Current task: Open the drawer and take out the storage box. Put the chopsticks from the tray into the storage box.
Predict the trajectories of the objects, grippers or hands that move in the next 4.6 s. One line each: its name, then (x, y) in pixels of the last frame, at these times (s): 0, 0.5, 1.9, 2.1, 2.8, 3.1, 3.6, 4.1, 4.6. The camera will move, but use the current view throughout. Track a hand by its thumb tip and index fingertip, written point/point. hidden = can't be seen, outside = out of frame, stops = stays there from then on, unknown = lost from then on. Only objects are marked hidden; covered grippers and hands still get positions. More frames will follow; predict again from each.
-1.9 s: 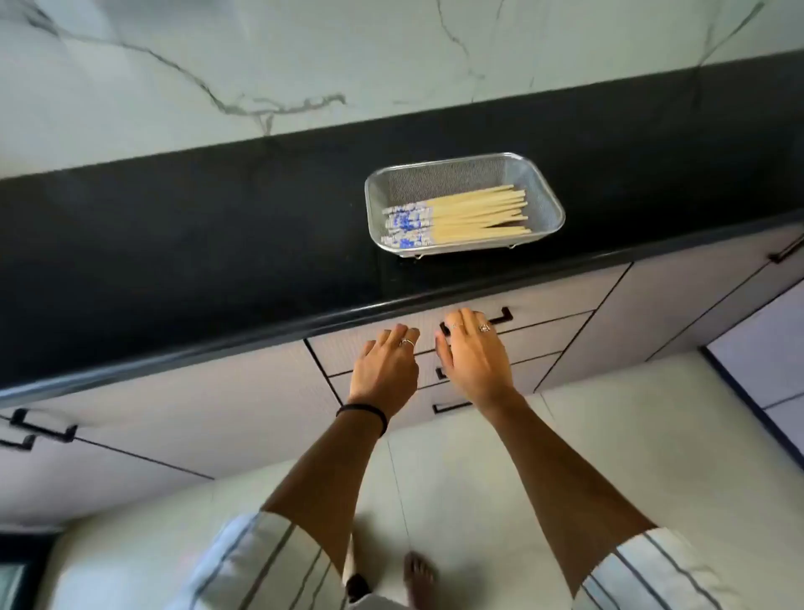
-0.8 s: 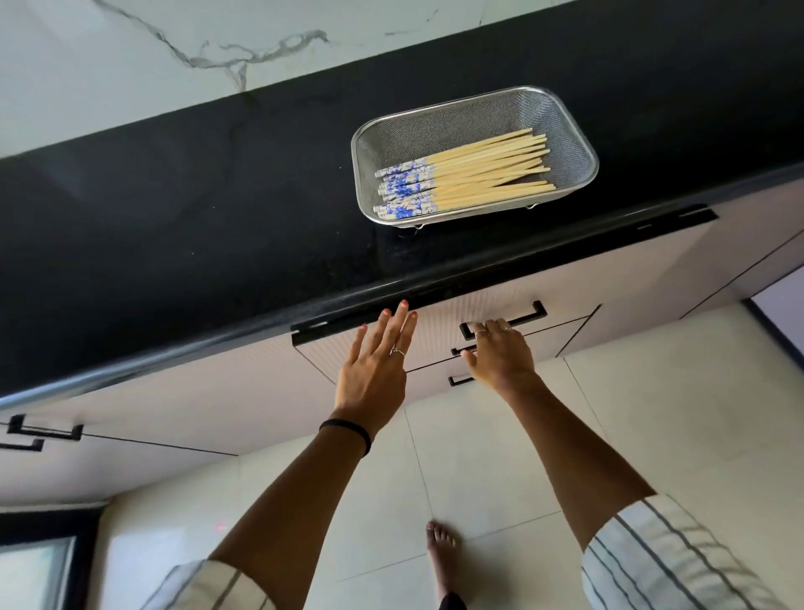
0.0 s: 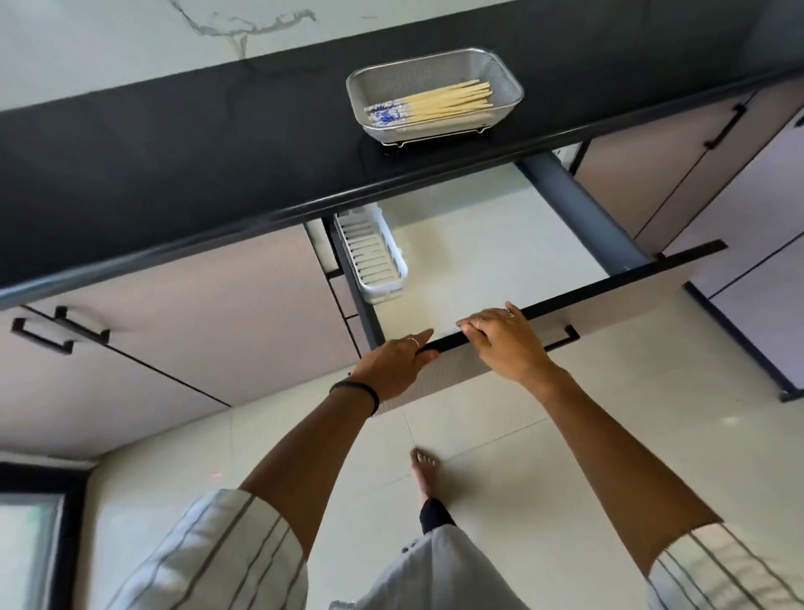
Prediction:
wide kitchen drawer with black handle: (496, 258) (509, 288) (509, 323) stops
bunch of blue-patterned wooden chopsticks: hidden hidden hidden hidden hidden (429, 118) (422, 89) (432, 64) (394, 263)
left hand: (433, 350)/(430, 328) (465, 413)/(455, 407) (383, 194)/(381, 174) (369, 148)/(364, 116) (363, 162)/(362, 122) (362, 166)/(360, 125) (362, 163)/(362, 124) (352, 267)/(362, 254) (366, 282)/(347, 237)
right hand: (468, 324)/(459, 324) (490, 375)/(503, 387) (426, 185)/(421, 195) (427, 138)/(423, 146) (424, 111)/(420, 101) (425, 140)/(420, 119) (435, 93)/(419, 90) (433, 85)/(426, 88) (391, 265)/(390, 266)

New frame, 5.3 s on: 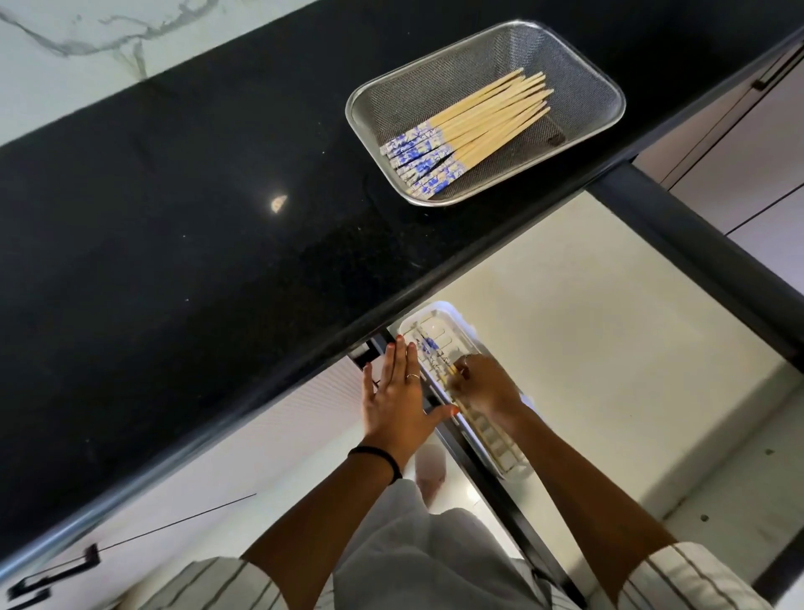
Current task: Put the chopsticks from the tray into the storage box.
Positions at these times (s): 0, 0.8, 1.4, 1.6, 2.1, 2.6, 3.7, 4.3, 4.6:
bunch of blue-patterned wooden chopsticks: hidden hidden hidden hidden (478, 148) (476, 99) (473, 380) stops
right hand: (460, 383)/(460, 388) (469, 392)/(462, 383) (547, 181)/(527, 184) (506, 110)/(494, 102) (489, 162)/(464, 148) (500, 97)/(459, 89) (457, 367)/(459, 359) (460, 370)/(459, 370) (466, 362)/(454, 369)

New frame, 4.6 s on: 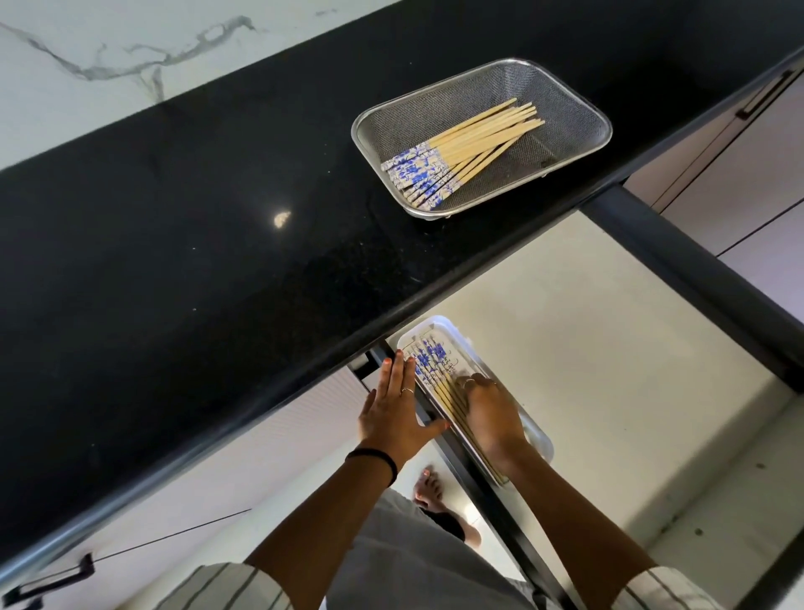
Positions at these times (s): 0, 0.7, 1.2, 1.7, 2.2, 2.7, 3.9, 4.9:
bunch of blue-patterned wooden chopsticks: hidden hidden hidden hidden hidden (472, 165) (493, 199) (470, 397)
right hand: (463, 374)/(451, 381) (452, 394)/(449, 386) (454, 402)/(451, 378) (495, 322)/(478, 318) (483, 154)/(464, 131) (491, 176)/(459, 161) (477, 223)/(465, 231) (463, 382)/(463, 368)

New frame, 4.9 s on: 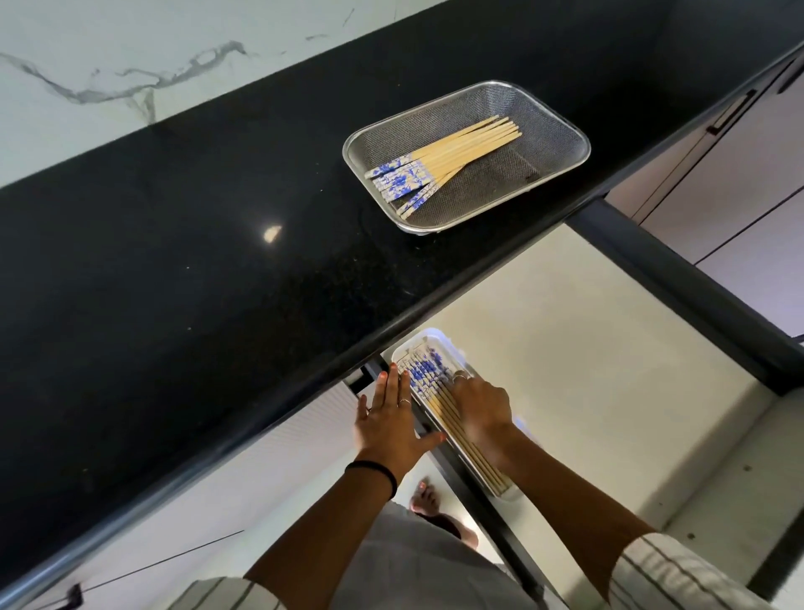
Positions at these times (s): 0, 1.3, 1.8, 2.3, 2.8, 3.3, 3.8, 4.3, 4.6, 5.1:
right hand: (457, 394)/(457, 380) (475, 453)/(463, 408) (485, 453)/(467, 412) (476, 460)/(456, 427) (470, 446)/(465, 406) (495, 358)/(469, 370) (484, 158)/(462, 138) (469, 187)/(430, 162) (461, 182)/(432, 161) (469, 156)/(441, 140)

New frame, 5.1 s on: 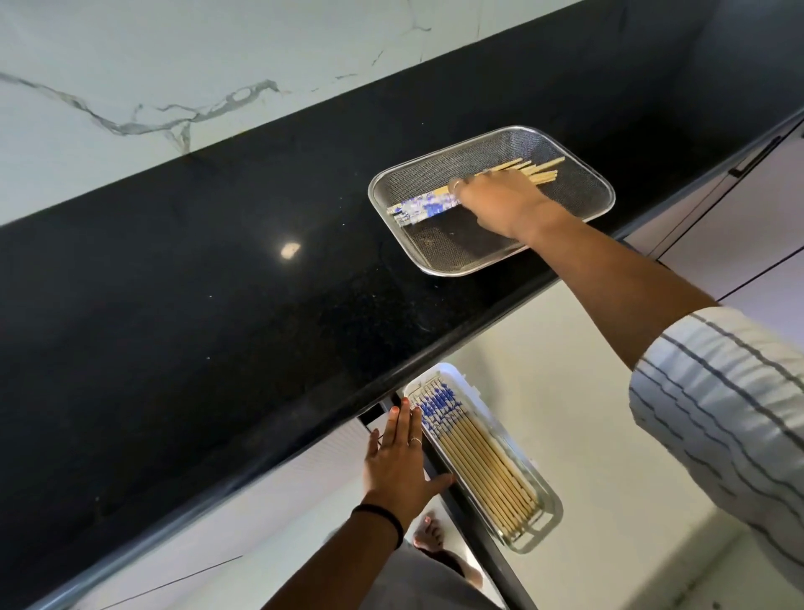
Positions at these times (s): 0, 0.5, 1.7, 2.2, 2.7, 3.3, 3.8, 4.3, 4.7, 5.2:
bunch of blue-patterned wooden chopsticks: (477, 194) (533, 213) (477, 451) stops
right hand: (491, 199)/(463, 182) (518, 223)/(516, 244) (456, 441)/(450, 436) (463, 432)/(454, 420) (467, 472)/(464, 458) (470, 470)/(472, 439) (470, 462)/(471, 444) (465, 457)/(466, 445) (461, 469)/(461, 436) (472, 475)/(467, 438)

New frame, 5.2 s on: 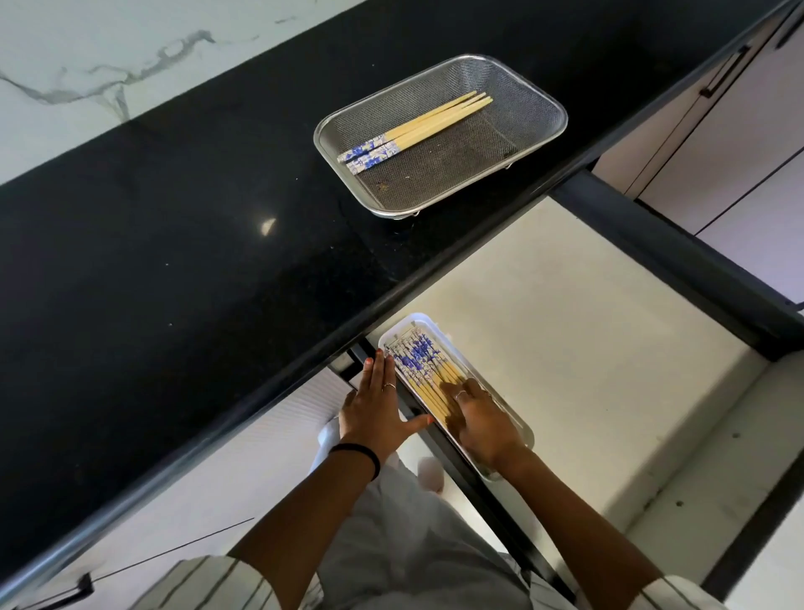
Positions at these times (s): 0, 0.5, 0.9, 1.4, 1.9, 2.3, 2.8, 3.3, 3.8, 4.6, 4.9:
right hand: (451, 414)/(444, 381) (447, 415)/(441, 387) (451, 419)/(454, 391) (446, 413)/(452, 394) (435, 404)/(429, 368) (396, 360)/(391, 346) (412, 360)/(402, 338) (436, 398)/(431, 368) (434, 405)/(438, 376) (433, 403)/(439, 374) (434, 397)/(440, 370)

